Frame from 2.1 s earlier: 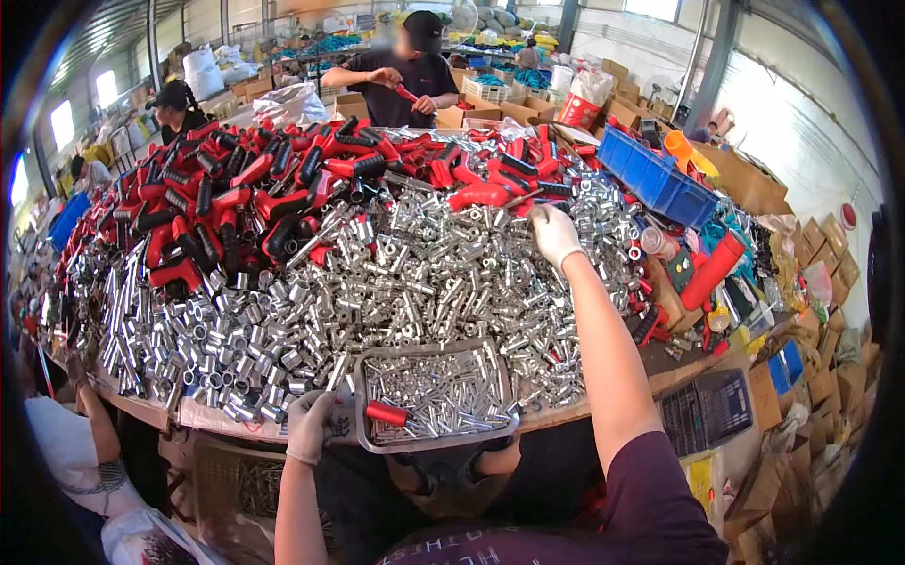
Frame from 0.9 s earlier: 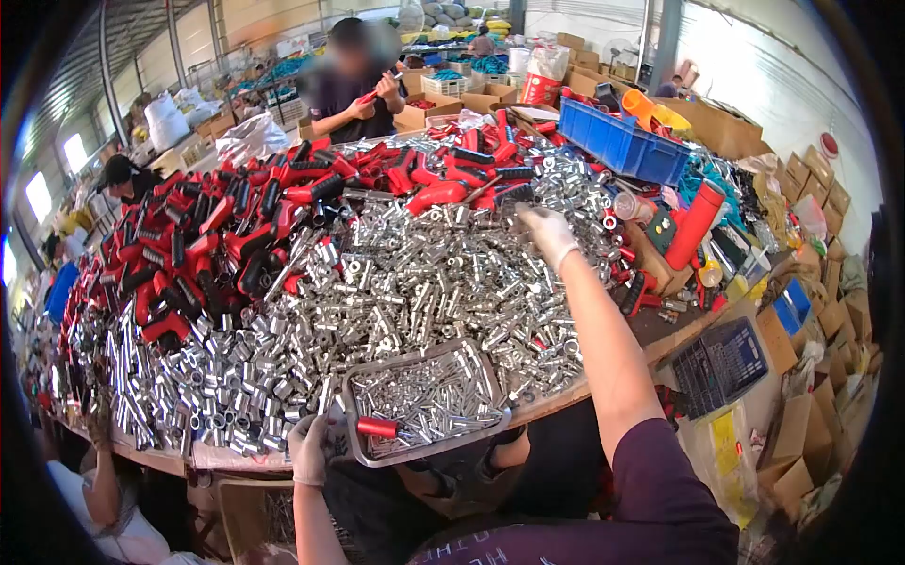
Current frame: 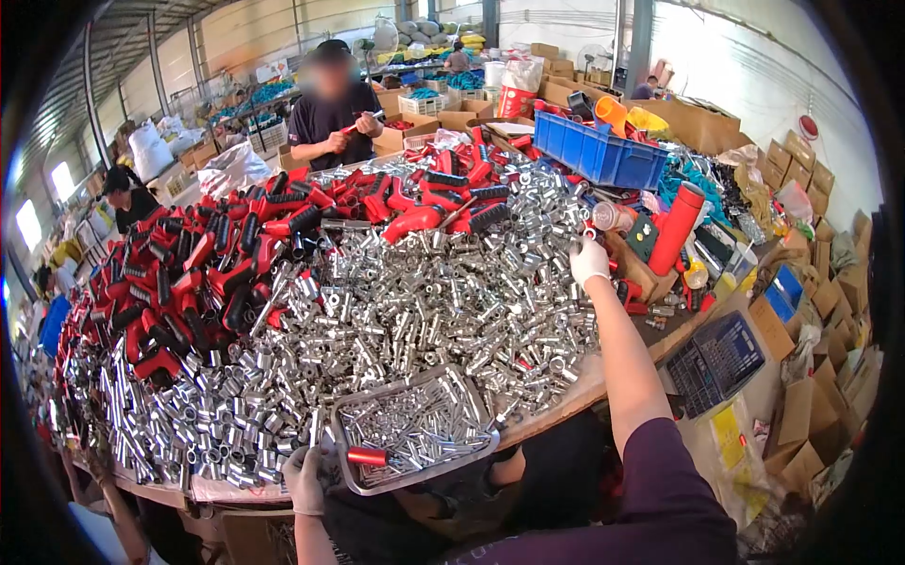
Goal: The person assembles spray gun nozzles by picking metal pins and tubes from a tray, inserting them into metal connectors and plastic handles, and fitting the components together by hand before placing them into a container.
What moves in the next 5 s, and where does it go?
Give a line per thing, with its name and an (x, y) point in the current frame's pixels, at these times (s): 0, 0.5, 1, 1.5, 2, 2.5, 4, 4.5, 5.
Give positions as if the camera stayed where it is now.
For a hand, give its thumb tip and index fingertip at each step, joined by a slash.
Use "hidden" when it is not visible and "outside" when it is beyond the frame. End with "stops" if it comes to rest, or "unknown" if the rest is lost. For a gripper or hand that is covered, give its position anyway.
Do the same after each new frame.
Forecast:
slim chrome valve stem: (315, 429) (315, 429) (314, 429) (314, 429) (337, 475) (381, 481) (385, 440) (428, 474) (398, 459)
chrome barrel tube: hidden hidden hidden hidden hidden hidden (444, 445) (459, 464) (405, 456)
left hand: (314, 448)/(324, 454) (314, 449)/(324, 454) (312, 450)/(322, 456) (314, 450)/(322, 451) (338, 488)/(332, 474) (382, 498)/(368, 468) (387, 462)/(382, 461) (424, 482)/(434, 488) (398, 480)/(404, 468)
right hand: (570, 248)/(577, 241) (434, 252)/(438, 245) (402, 243)/(408, 238) (386, 428)/(382, 413) (416, 446)/(398, 431) (395, 483)/(384, 463) (465, 436)/(462, 423) (476, 448)/(471, 443) (462, 431)/(462, 418)

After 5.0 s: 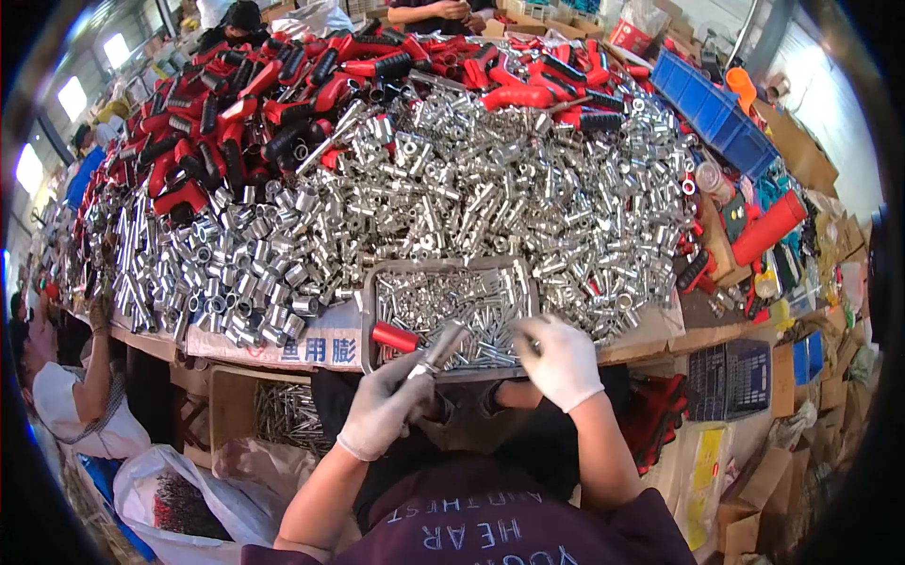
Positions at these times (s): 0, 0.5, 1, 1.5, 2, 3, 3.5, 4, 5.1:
slim chrome valve stem: (436, 353) (422, 338) (437, 343) (442, 349) (447, 350) (496, 347) (544, 341) (512, 324) hidden
chrome barrel tube: (444, 352) (434, 337) (447, 340) (450, 349) (448, 357) (479, 371) (523, 385) (509, 408) hidden
red cylindrical sleeve: (394, 338) (394, 338) (394, 338) (394, 338) (394, 338) (394, 338) (412, 341) (416, 316) (460, 368)
small metal pin: hidden (482, 333) (462, 344) hidden hidden hidden hidden hidden hidden
left hand: (428, 379)/(437, 365) (417, 365)/(424, 345) (431, 367)/(434, 340) (437, 373)/(435, 347) (444, 381)/(441, 350) (489, 392)/(484, 367) (397, 349)/(404, 321) (397, 306)/(425, 305) (449, 322)/(443, 322)
right hand: (516, 340)/(519, 325) (487, 345)/(490, 339) (473, 346)/(476, 340) (449, 359)/(461, 351) (453, 362)/(461, 360) (513, 338)/(472, 330) (569, 310)/(535, 314) (531, 333)/(485, 355) (436, 385)/(447, 360)

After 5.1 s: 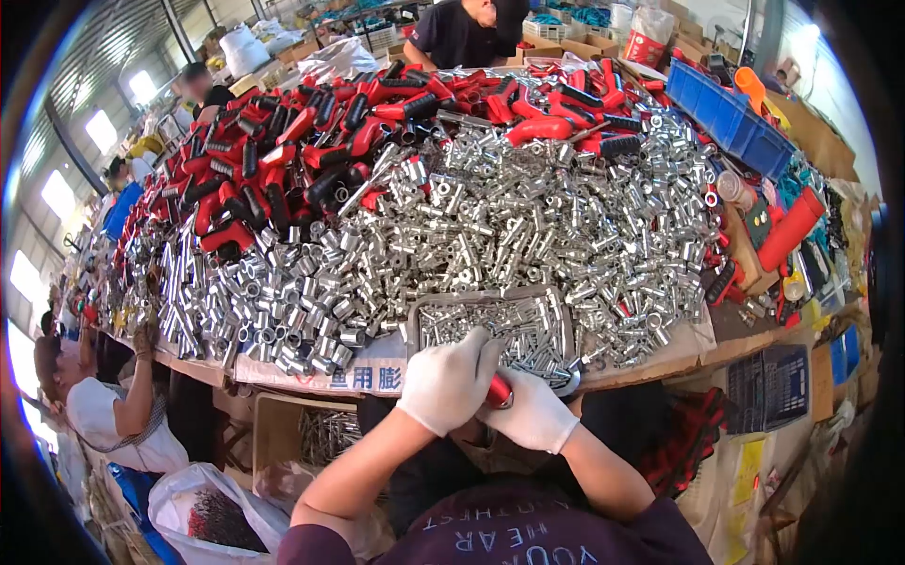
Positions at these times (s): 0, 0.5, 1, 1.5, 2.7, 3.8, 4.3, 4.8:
red cylindrical sleeve: (496, 390) (511, 352) (504, 361) (513, 356) (509, 361) (509, 385) (513, 384) (513, 392)
red and black pistol-grip handle: hidden hidden hidden hidden (365, 195) (488, 289) (464, 261) (499, 290)
left hand: (486, 349)/(480, 348) (396, 272)/(395, 267) (458, 321)/(464, 312) (438, 235)/(437, 237) (381, 216)/(353, 206) (499, 324)/(466, 272) (466, 290)/(437, 240) (502, 319)/(480, 281)
right hand: (474, 406)/(485, 383) (492, 383)/(490, 376) (484, 392)/(498, 389) (494, 385)/(493, 378) (488, 388)/(494, 385) (494, 403)/(503, 379) (497, 397)/(510, 377) (495, 411)/(502, 403)

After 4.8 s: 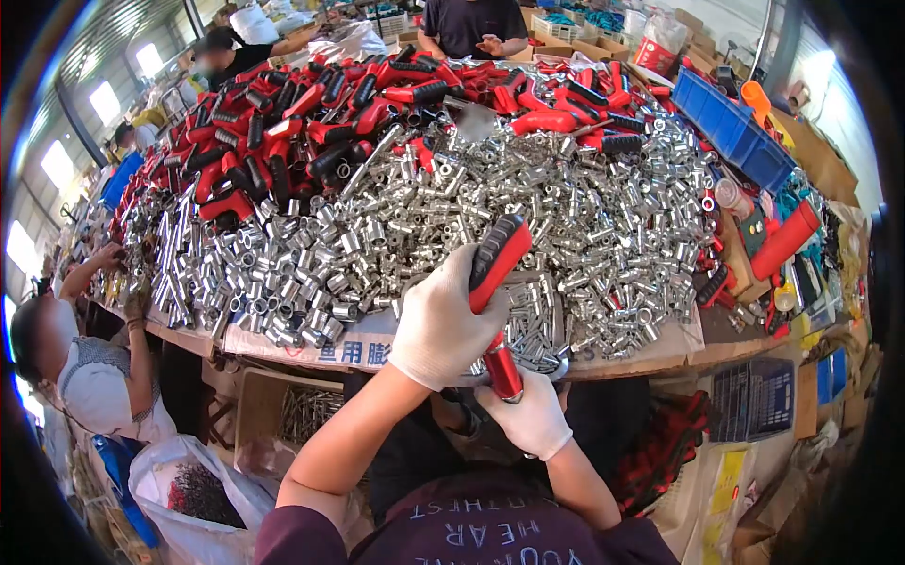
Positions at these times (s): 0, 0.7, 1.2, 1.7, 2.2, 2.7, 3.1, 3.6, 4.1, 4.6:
chrome barrel tube: hidden (501, 465) hidden hidden hidden (514, 401) (502, 345) (498, 345) (500, 343) (513, 338)
red cylindrical sleeve: (502, 371) (491, 403) (502, 392) (491, 373) (500, 378) (595, 364) (576, 370) (572, 355) (572, 357) (578, 360)
red and black pistol-grip handle: (495, 266) (459, 297) (542, 298) (514, 264) (524, 259) (640, 347) (619, 392) (611, 368) (613, 375) (613, 382)
small metal nozzle tip: hidden hidden hidden hidden hidden (383, 271) (414, 297) (440, 333) (441, 330) (456, 323)
chrome nozzle collar: hidden hidden hidden hidden hidden hidden hidden hidden (382, 317) (353, 260)
left hand: (496, 295)/(477, 256) (414, 273)/(527, 290) (488, 283)/(545, 268) (492, 252)/(524, 270) (520, 265)/(532, 244) (392, 284)/(393, 267) (398, 301)/(399, 294) (398, 312)/(397, 299) (390, 326)/(384, 307) (346, 245)/(353, 241)
right hand: (483, 389)/(491, 382) (467, 435)/(461, 435) (469, 437)/(474, 430) (454, 409)/(455, 421) (472, 392)/(472, 398) (562, 367)/(516, 368) (531, 346)/(501, 326) (528, 337)/(494, 327) (527, 334)/(494, 324) (537, 329)/(501, 321)

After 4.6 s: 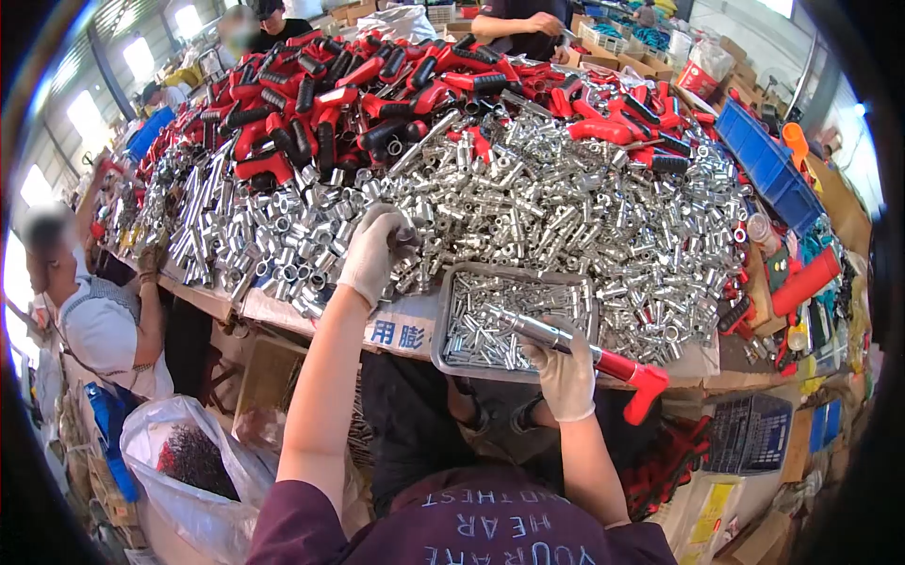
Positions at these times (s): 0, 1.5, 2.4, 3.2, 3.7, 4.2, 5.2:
chrome barrel tube: (556, 338) (583, 370) (604, 368) (629, 369) hidden hidden hidden
red cylindrical sleeve: (615, 366) hidden (657, 383) (686, 351) hidden hidden hidden
red and black pistol-grip handle: (645, 391) hidden hidden (751, 330) hidden hidden (524, 437)
chrome nozzle collar: (404, 237) (520, 368) hidden (567, 389) hidden hidden hidden
left hand: (400, 221)/(407, 218) (525, 368)/(523, 356) (539, 385)/(553, 324) (565, 409)/(549, 396) unknown
right hand: (580, 331)/(546, 319) (562, 372)/(572, 349) (595, 367)/(579, 351) (578, 372)/(597, 364) unknown

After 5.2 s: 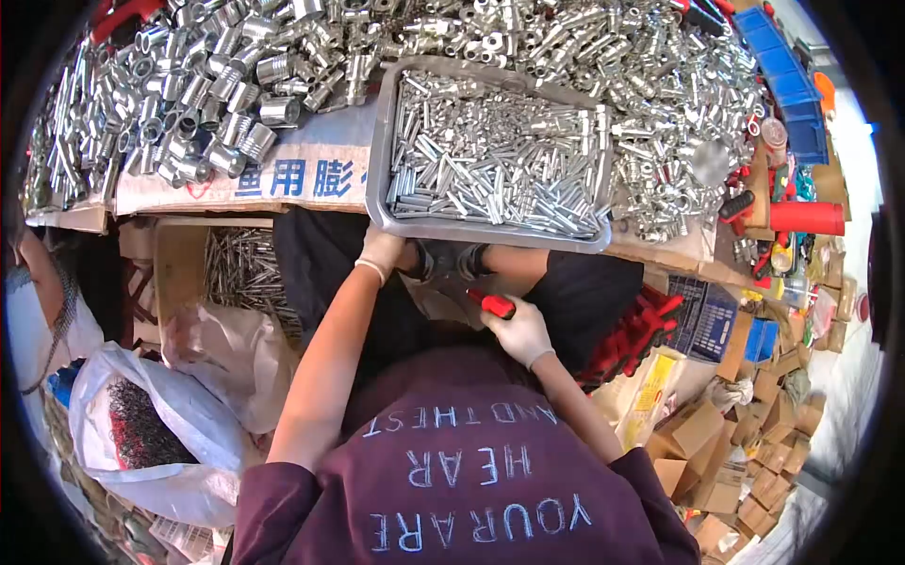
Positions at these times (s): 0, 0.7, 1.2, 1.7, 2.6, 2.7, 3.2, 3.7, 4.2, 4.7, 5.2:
red and black pistol-grip handle: (493, 304) (497, 280) (458, 275) (463, 267) (475, 290) (477, 293) (485, 309) (596, 411) hidden hidden hidden
left hand: (410, 217)/(400, 204) (404, 213)/(407, 210) (384, 208)/(417, 207) (517, 292)/(518, 296) (506, 305)/(487, 300) (508, 313)/(487, 303) (554, 353)/(535, 344) (636, 388)/(632, 341) (582, 286)/(586, 260) outside outside
right hand: (486, 314)/(496, 304) (482, 289)/(493, 276) (451, 276)/(458, 261) (474, 274)/(481, 252) (449, 258)/(465, 225) (462, 261)/(478, 230) (555, 252)/(529, 249) (661, 365)/(650, 367) (691, 337)/(706, 337) (664, 206)/(658, 185) (661, 199)/(644, 187)

